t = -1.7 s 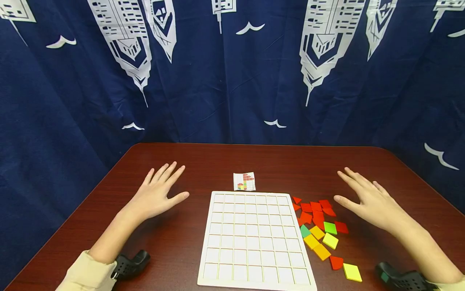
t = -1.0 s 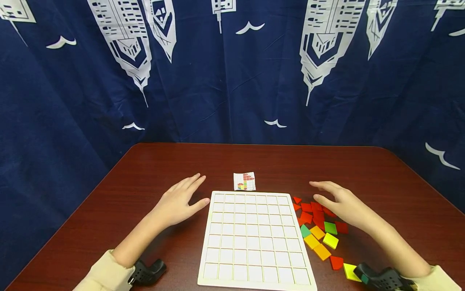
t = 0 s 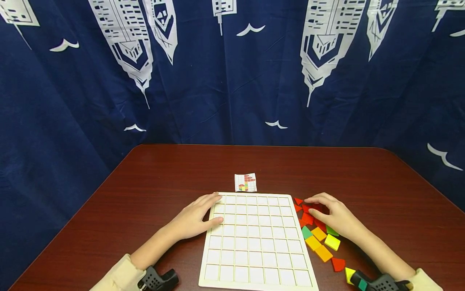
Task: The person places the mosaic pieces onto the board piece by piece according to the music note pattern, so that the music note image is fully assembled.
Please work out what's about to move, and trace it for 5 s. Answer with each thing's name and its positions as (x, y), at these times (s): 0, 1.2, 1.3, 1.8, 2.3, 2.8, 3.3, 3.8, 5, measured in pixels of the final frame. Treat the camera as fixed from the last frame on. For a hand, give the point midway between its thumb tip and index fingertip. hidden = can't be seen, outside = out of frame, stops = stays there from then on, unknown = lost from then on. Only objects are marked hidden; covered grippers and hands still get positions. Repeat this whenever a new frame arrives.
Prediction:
red square mosaic tile: (307, 209) (308, 208) (308, 207) (309, 207) (286, 196) (258, 196) (255, 194) (250, 198) (251, 198)
right hand: (310, 206) (311, 208) (311, 208) (313, 204) (288, 194) (260, 195) (258, 193) (253, 195) (255, 199)

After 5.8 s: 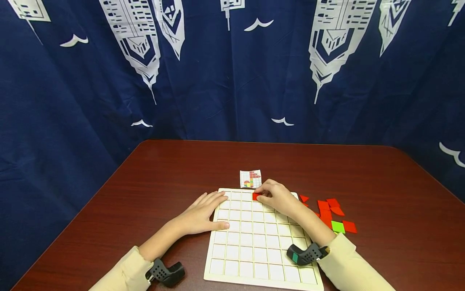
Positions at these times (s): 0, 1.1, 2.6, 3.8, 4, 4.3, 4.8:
red triangle mosaic tile: (304, 199) (304, 199) (304, 198) (296, 193) (288, 193) (269, 190) (267, 198)
right hand: (261, 196) (307, 186) (307, 200) (297, 195) (290, 194) (273, 191) (269, 195)

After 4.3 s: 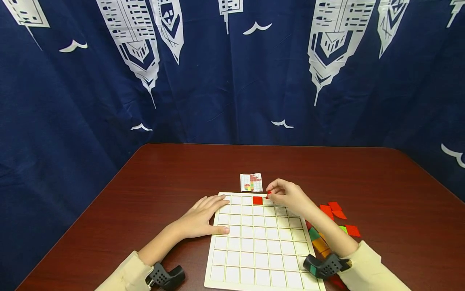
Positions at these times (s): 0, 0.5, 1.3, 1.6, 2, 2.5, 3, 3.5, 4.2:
right hand: (274, 194) (270, 198) (270, 201) (270, 201) (271, 197) (285, 183) (307, 198) (319, 218) (318, 220)

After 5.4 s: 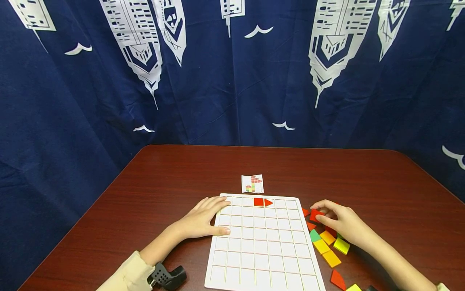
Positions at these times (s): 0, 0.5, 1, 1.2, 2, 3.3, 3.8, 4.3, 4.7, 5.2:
red square mosaic tile: (317, 216) (296, 208) (266, 199) (260, 201) (259, 210) stops
right hand: (317, 213) (298, 204) (269, 196) (264, 199) (263, 208) (283, 185) (320, 200) (329, 210) stops

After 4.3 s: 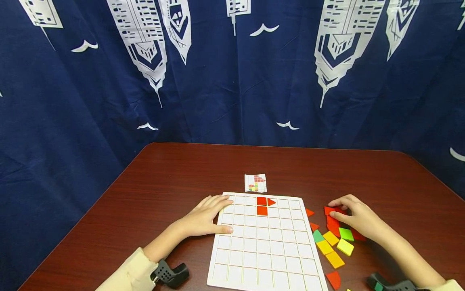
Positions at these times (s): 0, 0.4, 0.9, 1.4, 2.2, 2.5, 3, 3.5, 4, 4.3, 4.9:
red square mosaic tile: (330, 211) (329, 211) (331, 211) (331, 211) (286, 191) (272, 198) (271, 206) (273, 209) stops
right hand: (333, 211) (332, 212) (333, 212) (333, 210) (289, 190) (275, 196) (273, 205) (277, 207) (277, 212) stops

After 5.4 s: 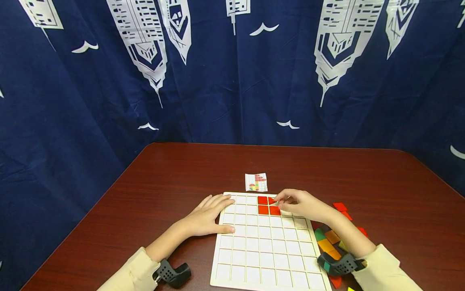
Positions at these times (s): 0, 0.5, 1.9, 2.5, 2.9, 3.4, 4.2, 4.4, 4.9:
red triangle mosaic tile: (310, 212) (310, 212) (310, 211) (309, 206) (301, 201) (286, 207) stops
right hand: (282, 204) (311, 195) (312, 211) (310, 208) (302, 202) (288, 206) (287, 207) stops

